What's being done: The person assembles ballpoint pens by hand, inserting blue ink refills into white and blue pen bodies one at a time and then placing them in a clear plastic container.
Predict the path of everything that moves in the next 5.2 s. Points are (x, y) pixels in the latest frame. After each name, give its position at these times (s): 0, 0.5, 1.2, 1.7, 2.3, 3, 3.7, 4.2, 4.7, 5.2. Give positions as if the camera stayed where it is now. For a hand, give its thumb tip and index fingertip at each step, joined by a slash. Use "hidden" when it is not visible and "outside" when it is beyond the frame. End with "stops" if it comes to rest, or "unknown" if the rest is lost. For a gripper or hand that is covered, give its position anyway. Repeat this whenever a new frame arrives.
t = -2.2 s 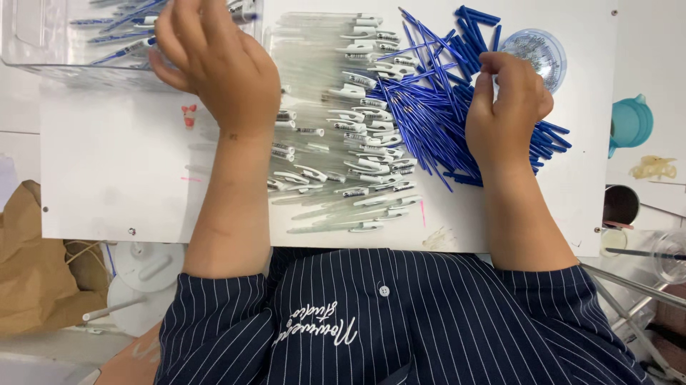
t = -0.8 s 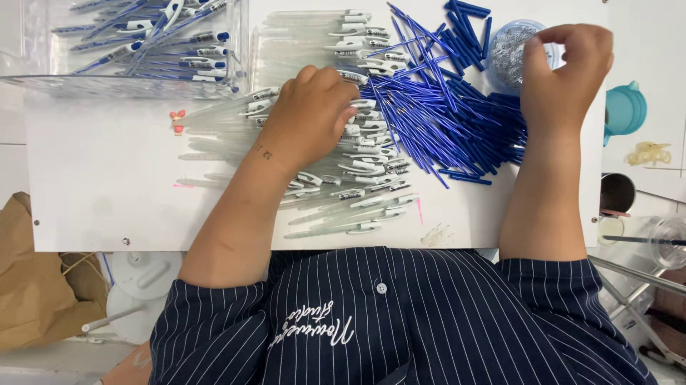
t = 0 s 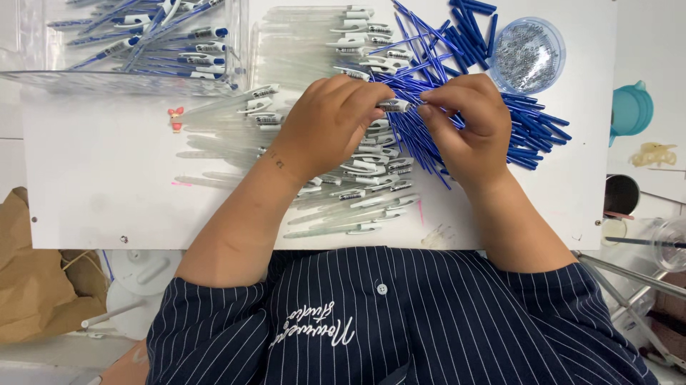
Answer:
clear pen barrel with white clip: (388, 105) (376, 83) (370, 76) (375, 82) (356, 69) (372, 78) (380, 87) (389, 107) (390, 109) (395, 116)
dark blue pen plunger: hidden hidden hidden hidden hidden (461, 75) (427, 92) (415, 109) (416, 112) (417, 115)
left hand: (380, 109)/(391, 91) (369, 94)/(371, 80) (359, 86)/(367, 71) (361, 93)/(369, 82) (355, 77)/(354, 58) (365, 89)/(365, 75) (369, 98)/(373, 84) (379, 116)/(392, 89) (377, 118)/(393, 81) (380, 123)/(399, 93)
right hand: (421, 104)/(423, 94) (387, 130)/(401, 125) (477, 76)/(465, 76) (476, 74)/(459, 77) (482, 60)/(483, 60) (469, 82)/(475, 76) (443, 97)/(447, 94) (421, 102)/(418, 108) (419, 103)/(421, 116) (430, 93)/(423, 137)

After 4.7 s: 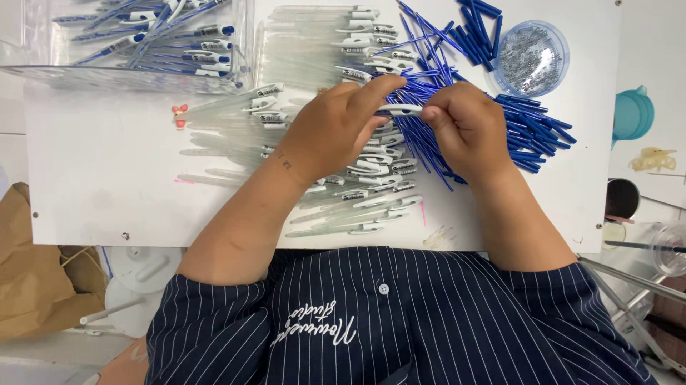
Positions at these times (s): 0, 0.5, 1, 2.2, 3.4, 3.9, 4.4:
clear pen barrel with white clip: (394, 109) (399, 116) (395, 103) (133, 31) hidden hidden hidden
left hand: (381, 117)/(399, 81) (384, 123)/(404, 92) (382, 117)/(397, 81) (233, 29)/outside (352, 102)/(343, 105) (357, 94)/(361, 97) (361, 82)/(361, 89)
right hand: (424, 103)/(425, 117) (434, 93)/(426, 138) (427, 104)/(425, 109) (520, 52)/(516, 46) (532, 56)/(528, 46) (522, 58)/(522, 56) (533, 52)/(536, 44)

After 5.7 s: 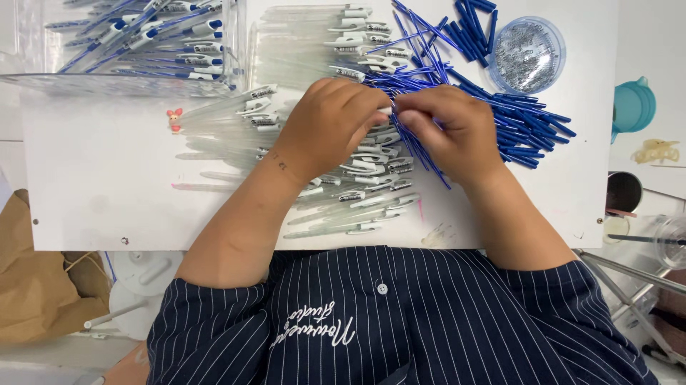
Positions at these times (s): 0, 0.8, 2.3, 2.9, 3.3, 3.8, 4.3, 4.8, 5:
clear pen barrel with white clip: (384, 110) (373, 95) (383, 110) (369, 82) (371, 81) (371, 83) (369, 92) (384, 102) (386, 102)
thin blue ink refill: hidden (428, 88) (403, 111) hidden hidden hidden hidden hidden hidden
round blue dish of springs: (527, 55) (527, 55) (527, 55) (527, 55) (532, 50) (543, 54) (540, 57) stops
left hand: (385, 114)/(388, 97) (367, 95)/(369, 96) (383, 113)/(381, 107) (372, 90)/(375, 70) (371, 88)/(376, 72) (375, 94)/(372, 69) (348, 91)/(373, 67) (383, 109)/(393, 72) (381, 109)/(396, 74)
right hand: (403, 107)/(397, 100) (458, 80)/(455, 77) (416, 105)/(418, 110) (498, 53)/(506, 22) (533, 55)/(507, 36) (492, 44)/(495, 47) (501, 47)/(503, 42) (439, 90)/(441, 93) (435, 92)/(438, 97)

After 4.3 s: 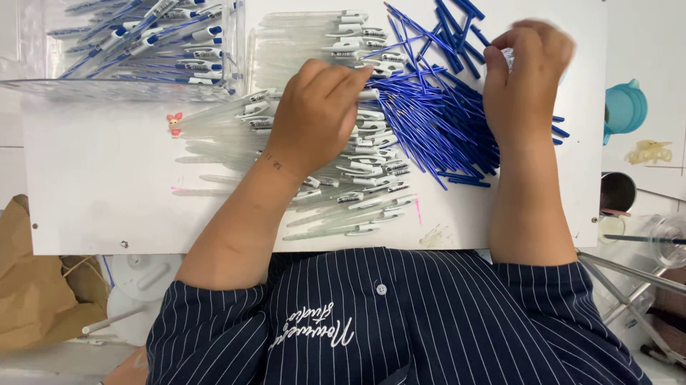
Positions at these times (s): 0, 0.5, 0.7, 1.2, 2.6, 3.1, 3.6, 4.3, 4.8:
clear pen barrel with white clip: (367, 95) (381, 105) (383, 105) (404, 134) (193, 31) hidden hidden hidden hidden
clear pen barrel with white clip: hidden hidden hidden hidden hidden hidden (306, 154) (367, 166) (387, 103)
dark blue pen plunger: hidden (415, 101) (415, 101) (422, 133) (223, 27) hidden hidden hidden hidden
left hand: (346, 94)/(370, 71) (380, 112)/(389, 76) (378, 111)/(392, 78) (393, 148)/(412, 108) (155, 48)/(181, 40) (304, 177)/(302, 143) (304, 164)/(312, 165) (369, 174)/(376, 158) (386, 113)/(393, 95)
right hand: (494, 51)/(495, 46) (435, 93)/(437, 95) (431, 95)/(434, 100) (424, 134)/(430, 126) (522, 108)/(505, 109) (565, 91)/(561, 96) (523, 62)/(532, 56) (552, 46)/(561, 68) (540, 65)/(541, 58)

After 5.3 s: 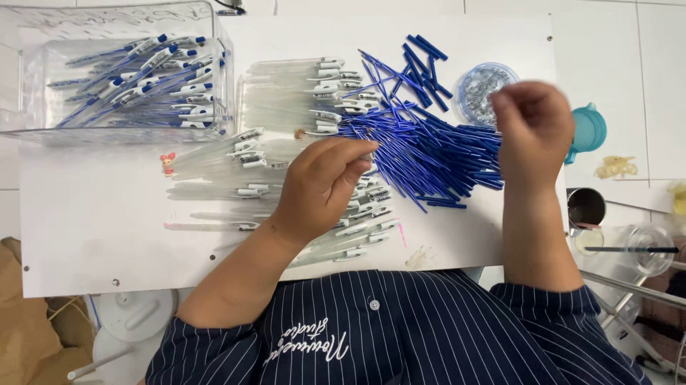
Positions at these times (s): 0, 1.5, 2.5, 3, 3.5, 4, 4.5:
clear pen barrel with white clip: (366, 156) (353, 153) (376, 165) (380, 171) (371, 176) (354, 169) (360, 160)
thin blue ink refill: hidden hidden (460, 143) (438, 151) (373, 176) (354, 168) hidden
left hand: (368, 166)/(374, 146) (352, 158)/(357, 140) (375, 168)/(384, 154) (381, 173)/(389, 160) (363, 179)/(372, 171) (347, 175)/(352, 168) (352, 163)/(360, 159)
right hand: (499, 97)/(508, 94) (405, 146)/(405, 138) (444, 153)/(417, 157) (401, 164)/(389, 156) (500, 95)/(503, 69) (446, 91)/(446, 81) (405, 146)/(391, 139)

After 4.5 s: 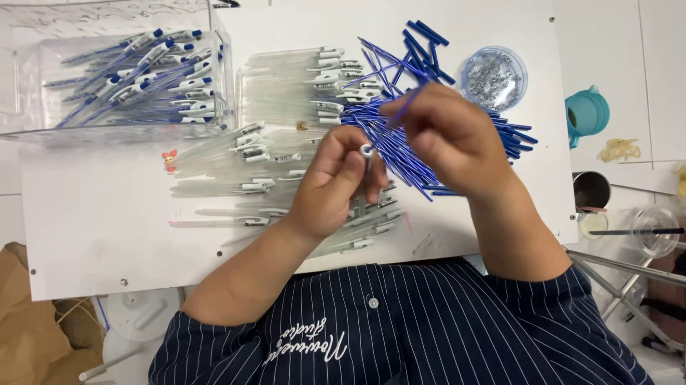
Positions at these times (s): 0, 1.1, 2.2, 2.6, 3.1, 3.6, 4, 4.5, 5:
clear pen barrel with white clip: (367, 152) (378, 149) (379, 160) (387, 164) (390, 167) (332, 112) hidden hidden hidden
dark blue pen plunger: hidden hidden (420, 134) (407, 149) (408, 154) hidden hidden hidden hidden
left hand: (359, 155)/(367, 150) (373, 156)/(383, 158) (383, 171)/(392, 149) (384, 177)/(396, 140) (383, 182)/(395, 151) (298, 125)/(329, 107) (214, 109)/(208, 48) (331, 143)/(325, 149) (349, 136)/(346, 134)
right hand: (414, 134)/(398, 129) (440, 75)/(441, 77) (447, 118)/(445, 118) (409, 141)/(409, 143) (406, 134)/(410, 159) (438, 114)/(420, 115) (473, 75)/(470, 78) (487, 78)/(487, 78) (512, 63)/(505, 83)

